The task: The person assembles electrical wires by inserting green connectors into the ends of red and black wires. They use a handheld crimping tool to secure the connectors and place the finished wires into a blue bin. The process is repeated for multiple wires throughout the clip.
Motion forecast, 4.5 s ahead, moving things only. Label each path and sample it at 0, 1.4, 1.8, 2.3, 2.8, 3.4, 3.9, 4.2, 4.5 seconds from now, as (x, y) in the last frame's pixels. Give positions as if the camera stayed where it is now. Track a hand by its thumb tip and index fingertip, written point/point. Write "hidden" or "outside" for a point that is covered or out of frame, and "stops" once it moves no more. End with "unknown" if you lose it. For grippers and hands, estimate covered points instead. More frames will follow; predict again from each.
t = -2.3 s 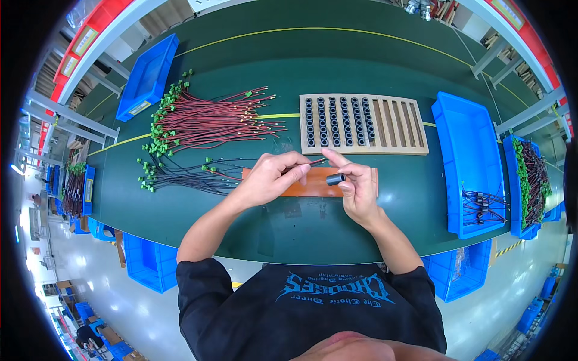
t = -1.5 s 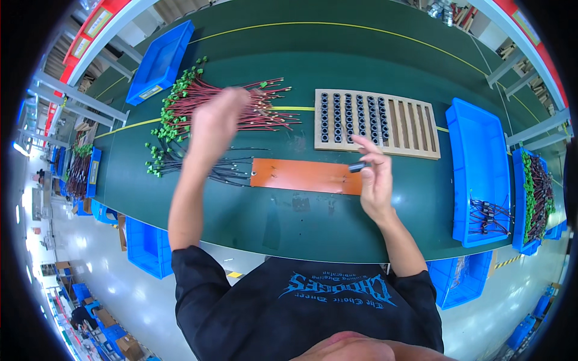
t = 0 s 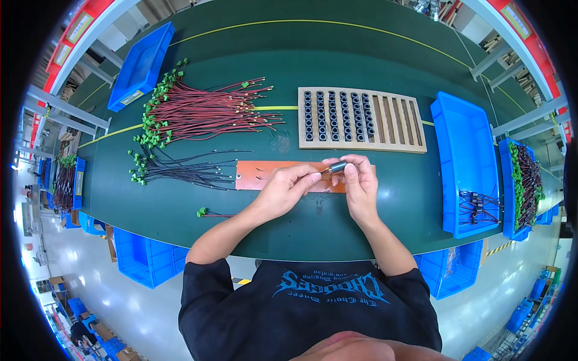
black ferrite sleeve: (337, 167) (322, 182) (319, 178) (290, 172) (287, 174) (288, 174) (283, 177) stops
red and black wire pair with green connectors: (271, 194) (339, 170) (331, 172) (311, 168) (311, 172) (310, 169) (311, 172) stops
left hand: (318, 176)/(321, 179) (314, 193)/(314, 193) (293, 195)/(296, 189) (247, 173)/(253, 166) (251, 183)/(254, 175) (249, 172)/(250, 158) (257, 177)/(253, 164) (258, 198)/(253, 184) (252, 190)/(253, 177)
right hand: (348, 166)/(342, 160) (336, 171)/(322, 170) (327, 173)/(313, 172) (301, 168)/(288, 164) (298, 171)/(285, 167) (297, 169)/(286, 167) (292, 173)/(282, 172) stops

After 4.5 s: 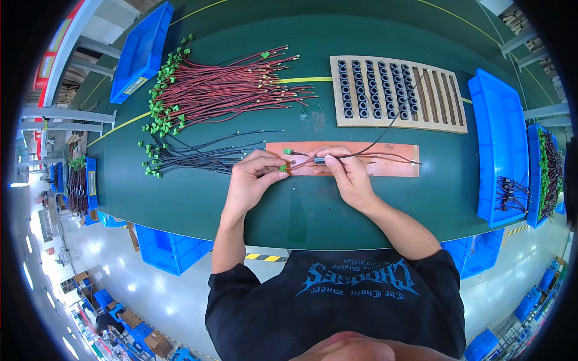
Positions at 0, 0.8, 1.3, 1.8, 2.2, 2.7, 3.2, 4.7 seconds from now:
black ferrite sleeve: (320, 161) (318, 165) (326, 163) (330, 162) (333, 162) (336, 161) (363, 144) (367, 144)
red and black wire pair with green connectors: (350, 155) (352, 163) (337, 154) (324, 151) (314, 149) (333, 147) (357, 128) (354, 145)
left hand: (283, 175)/(284, 160) (288, 167)/(290, 144) (290, 166)/(287, 148) (308, 163)/(320, 142) (253, 133)/(263, 115) (331, 130)/(334, 121) (336, 132)/(336, 126) (341, 149)/(340, 148)
right hand: (328, 158)/(319, 155) (323, 166)/(313, 165) (326, 154)/(322, 149) (326, 158)/(323, 145) (328, 156)/(324, 144) (334, 162)/(332, 152) (367, 140)/(370, 139) (374, 138)/(379, 139)

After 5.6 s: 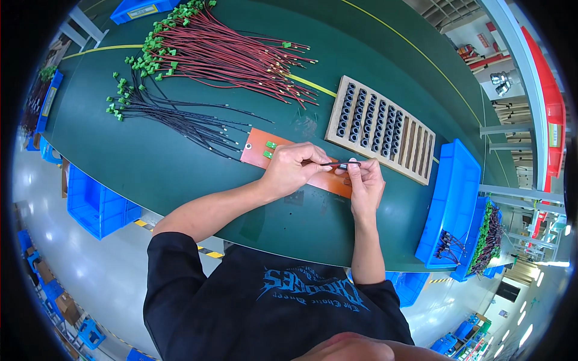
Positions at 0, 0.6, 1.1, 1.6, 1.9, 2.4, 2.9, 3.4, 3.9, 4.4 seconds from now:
black ferrite sleeve: (344, 166) (343, 168) (339, 170) (336, 167) (334, 167) (348, 174) (342, 175) (345, 176) (346, 179) (337, 177)
red and black wire pair with green connectors: (332, 164) (335, 165) (337, 172) (338, 165) (335, 164) (356, 173) (351, 174) stops
left hand: (323, 165)/(323, 163) (328, 168)/(331, 163) (326, 172)/(326, 170) (328, 168)/(323, 166) (329, 172)/(326, 164) (350, 177)/(349, 182) (344, 177)/(347, 177) stops
right hand: (352, 162)/(355, 165) (346, 173)/(356, 168) (345, 172)/(351, 169) (346, 171)/(346, 164) (365, 168)/(366, 164) (367, 177)/(377, 163) (369, 169)/(361, 164) (364, 168)/(355, 166) (360, 171)/(353, 167) (354, 171)/(348, 167)

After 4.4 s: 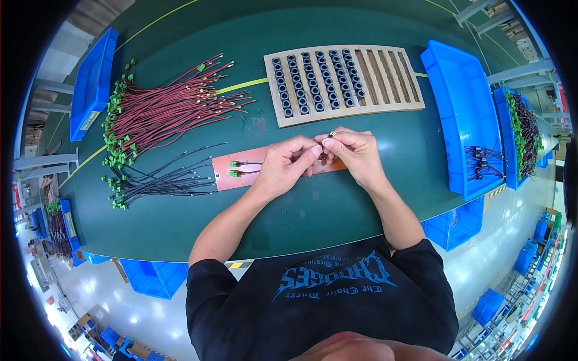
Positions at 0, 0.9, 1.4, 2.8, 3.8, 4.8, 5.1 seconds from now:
black ferrite sleeve: (312, 156) (296, 160) (300, 157) (301, 157) (308, 160) stops
red and black wire pair with green connectors: (322, 147) (309, 157) (312, 155) (313, 154) (319, 157) stops
left hand: (317, 150)/(321, 154) (299, 164)/(298, 153) (298, 161)/(298, 152) (296, 164)/(298, 149) (307, 167)/(306, 155) (345, 152)/(340, 154) (348, 148)/(341, 150)
right hand: (324, 142)/(318, 140) (336, 152)/(337, 150) (344, 141)/(345, 142) (347, 147)/(352, 149) (354, 148)/(359, 150) (356, 143)/(365, 147) (357, 140)/(363, 146)

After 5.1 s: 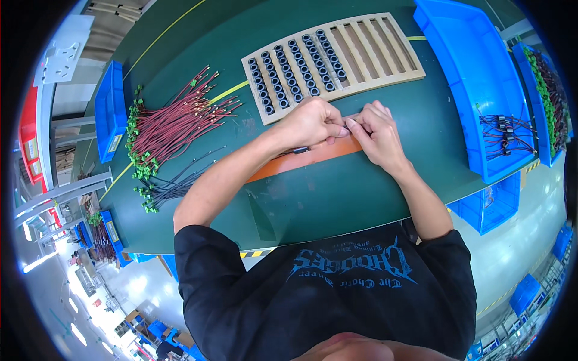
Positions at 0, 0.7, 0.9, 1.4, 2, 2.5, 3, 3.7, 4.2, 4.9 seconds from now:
black ferrite sleeve: (301, 150) (275, 133) (269, 116) (345, 114) (515, 126) hidden hidden hidden hidden hidden
red and black wire pair with green connectors: (309, 148) (280, 119) (275, 107) (352, 104) (517, 122) hidden hidden hidden hidden hidden
black ferrite sleeve: hidden hidden hidden hidden hidden hidden (342, 79) (342, 79) (343, 72) (354, 62)
left hand: (342, 133)/(336, 136) (279, 136)/(292, 121) (276, 125)/(286, 111) (322, 158)/(330, 161) (325, 187)/(328, 177) (326, 185)/(329, 176) (200, 151)/(200, 141) (191, 129)/(190, 127) (193, 127)/(192, 122) (144, 128)/(145, 123)
right hand: (350, 124)/(359, 129) (290, 40)/(282, 54) (300, 36)/(293, 52) (357, 95)/(347, 99) (550, 108)/(543, 102) (523, 111)/(526, 109) (353, 92)/(351, 89) (345, 79)/(343, 76) (349, 68)/(353, 61) (355, 64)/(361, 58)

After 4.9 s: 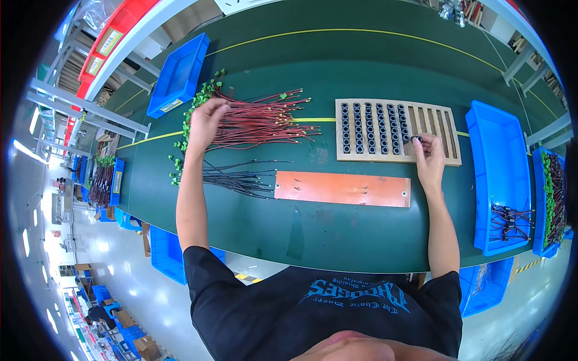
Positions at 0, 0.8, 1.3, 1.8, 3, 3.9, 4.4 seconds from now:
black ferrite sleeve: (416, 139) (363, 184) (377, 186) (401, 162) (377, 176) (348, 187) (339, 187)
red and black wire pair with green connectors: (221, 106) (317, 175) (341, 189) (333, 185) (349, 189) (369, 190) (362, 189)
left hand: (223, 107)/(224, 104) (324, 176)/(323, 175) (337, 194)/(335, 193) (329, 190)/(328, 188) (343, 195)/(344, 193) (314, 208)/(319, 189) (290, 189)/(295, 180)
right hand: (416, 140)/(421, 138) (357, 189)/(352, 177) (378, 175)/(365, 176) (407, 162)/(402, 150) (383, 175)/(371, 166) (340, 193)/(336, 186) (334, 189)/(330, 182)

